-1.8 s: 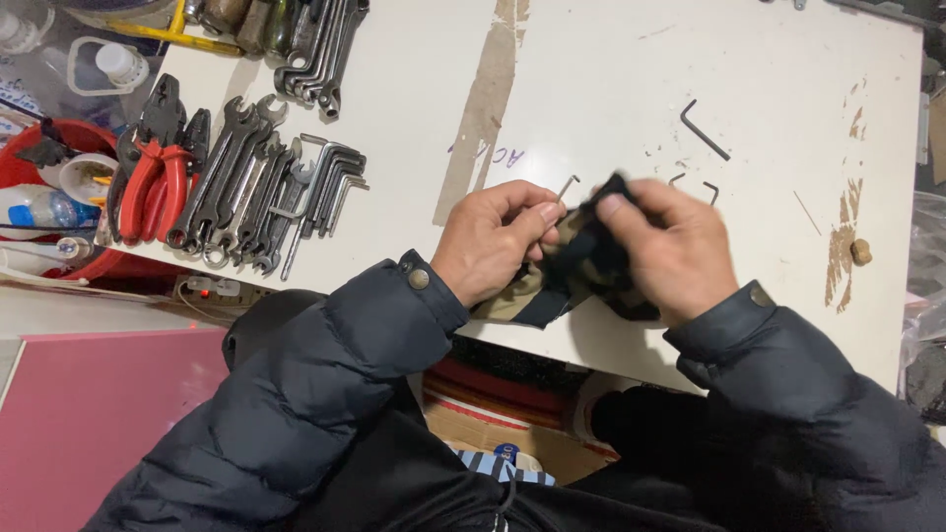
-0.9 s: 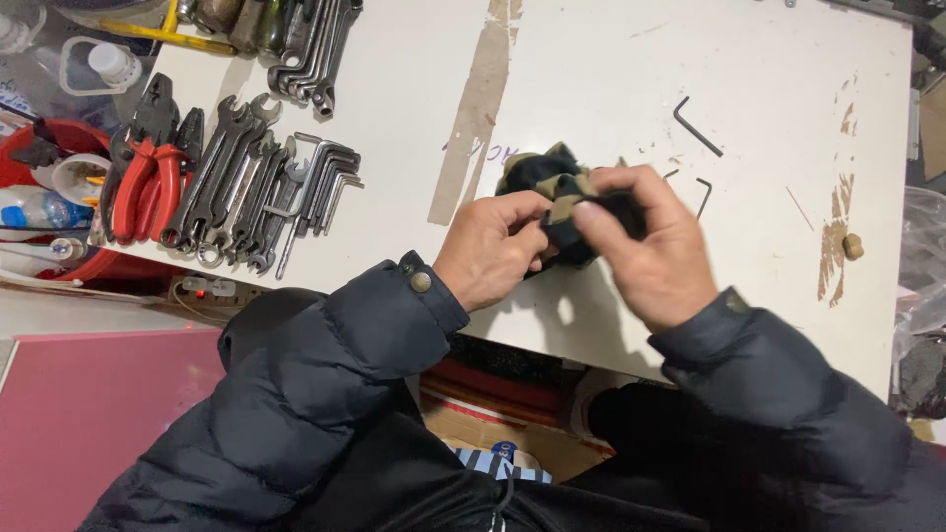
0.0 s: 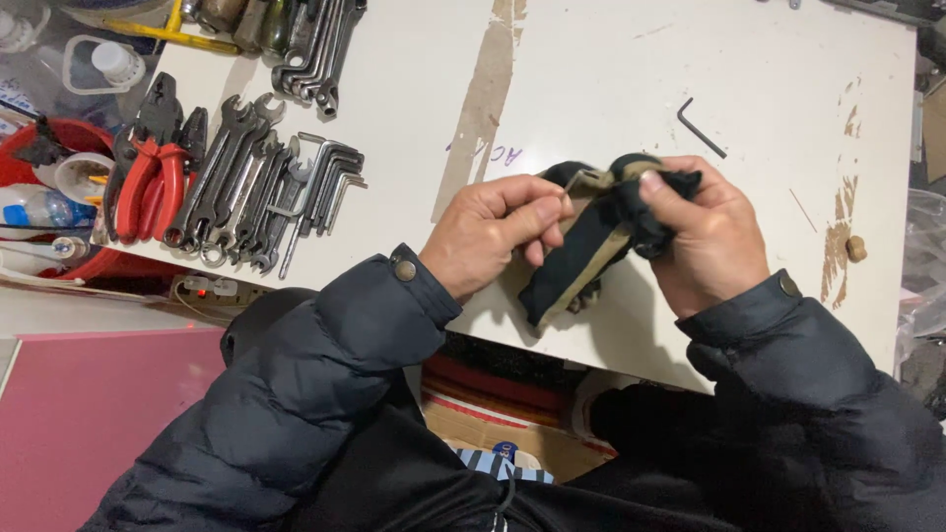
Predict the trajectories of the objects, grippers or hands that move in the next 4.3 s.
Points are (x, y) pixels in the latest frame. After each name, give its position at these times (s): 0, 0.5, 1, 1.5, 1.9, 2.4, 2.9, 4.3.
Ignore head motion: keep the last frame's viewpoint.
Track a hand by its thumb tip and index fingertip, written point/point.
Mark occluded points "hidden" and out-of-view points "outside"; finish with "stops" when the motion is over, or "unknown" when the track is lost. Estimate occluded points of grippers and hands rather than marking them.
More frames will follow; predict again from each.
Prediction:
black and tan striped cloth: (599, 233) (587, 248) (583, 238) (587, 235) (590, 243) (578, 248) stops
small silver hex key: (571, 185) (571, 208) (573, 204) (576, 200) (579, 197) hidden hidden hidden
left hand: (555, 205)/(571, 201) (564, 222)/(578, 225) (561, 221)/(577, 223) (559, 213)/(577, 212) (562, 209)/(577, 206) (561, 218)/(578, 215) (555, 224)/(578, 218) (567, 232)/(572, 229)
right hand: (632, 174)/(636, 160) (603, 206)/(605, 192) (602, 201)/(603, 184) (612, 198)/(611, 179) (620, 198)/(622, 181) (598, 199)/(606, 191) (589, 206)/(596, 195) (585, 189)/(589, 188)

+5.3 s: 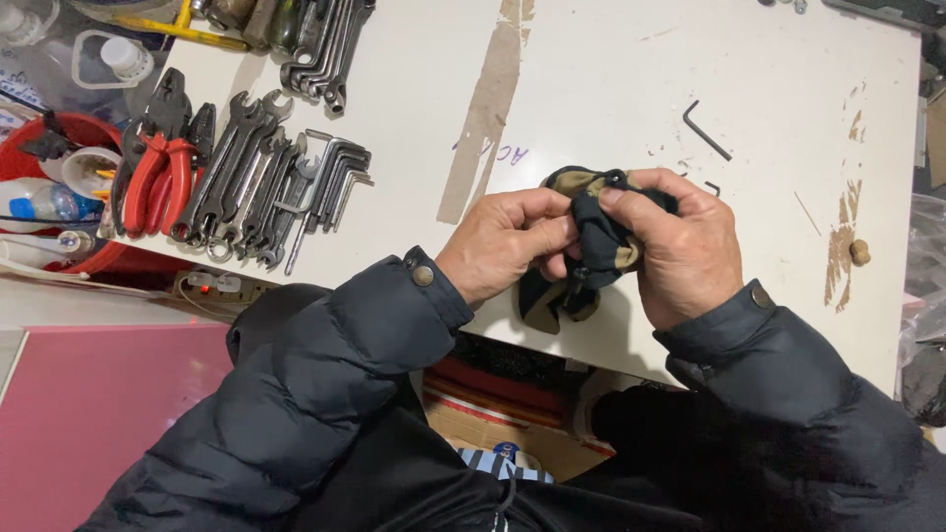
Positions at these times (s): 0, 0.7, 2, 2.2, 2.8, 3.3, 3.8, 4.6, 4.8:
black and tan striped cloth: (588, 244) (588, 239) (575, 246) (585, 243) (574, 249) (567, 270) (563, 265) (555, 252) (555, 262)
left hand: (573, 224)/(587, 217) (578, 220)/(584, 217) (574, 223)/(576, 225) (570, 215)/(582, 225) (561, 182)/(565, 165) (580, 197)/(586, 191) (565, 195)/(568, 197) (549, 176)/(551, 177) (555, 186)/(560, 190)
right hand: (604, 193)/(614, 183) (607, 188)/(614, 176) (590, 203)/(596, 191) (603, 197)/(610, 183) (591, 210)/(599, 206) (572, 246)/(574, 245) (572, 230)/(574, 236) (578, 207)/(585, 199) (569, 218)/(584, 205)

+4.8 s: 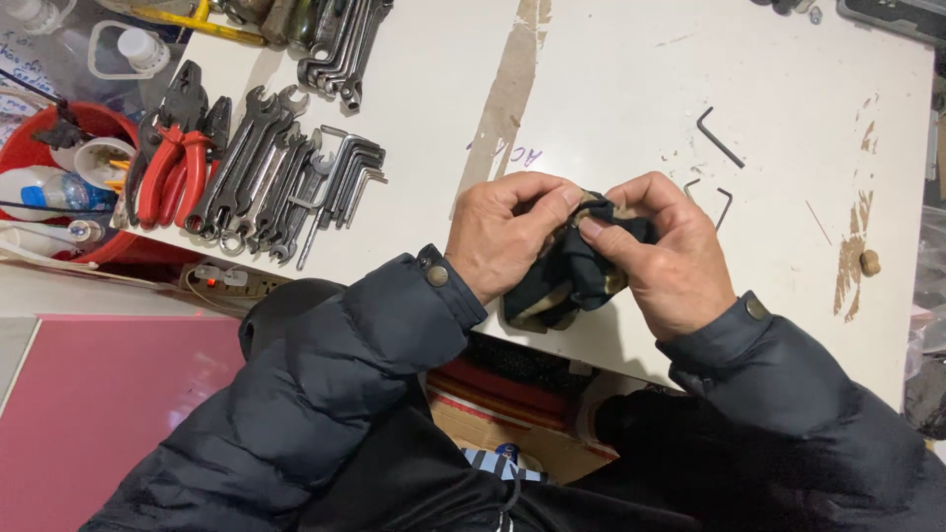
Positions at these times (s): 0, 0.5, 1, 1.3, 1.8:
black and tan striped cloth: (569, 263) (579, 266) (576, 266) (588, 275) (597, 280)
left hand: (573, 187)/(577, 192) (567, 178)/(570, 191) (576, 191)/(582, 206) (588, 210)/(597, 208) (585, 202)/(595, 203)
right hand: (584, 219)/(600, 207) (603, 234)/(603, 221) (594, 214)/(593, 204) (608, 229)/(604, 237) (612, 224)/(613, 232)

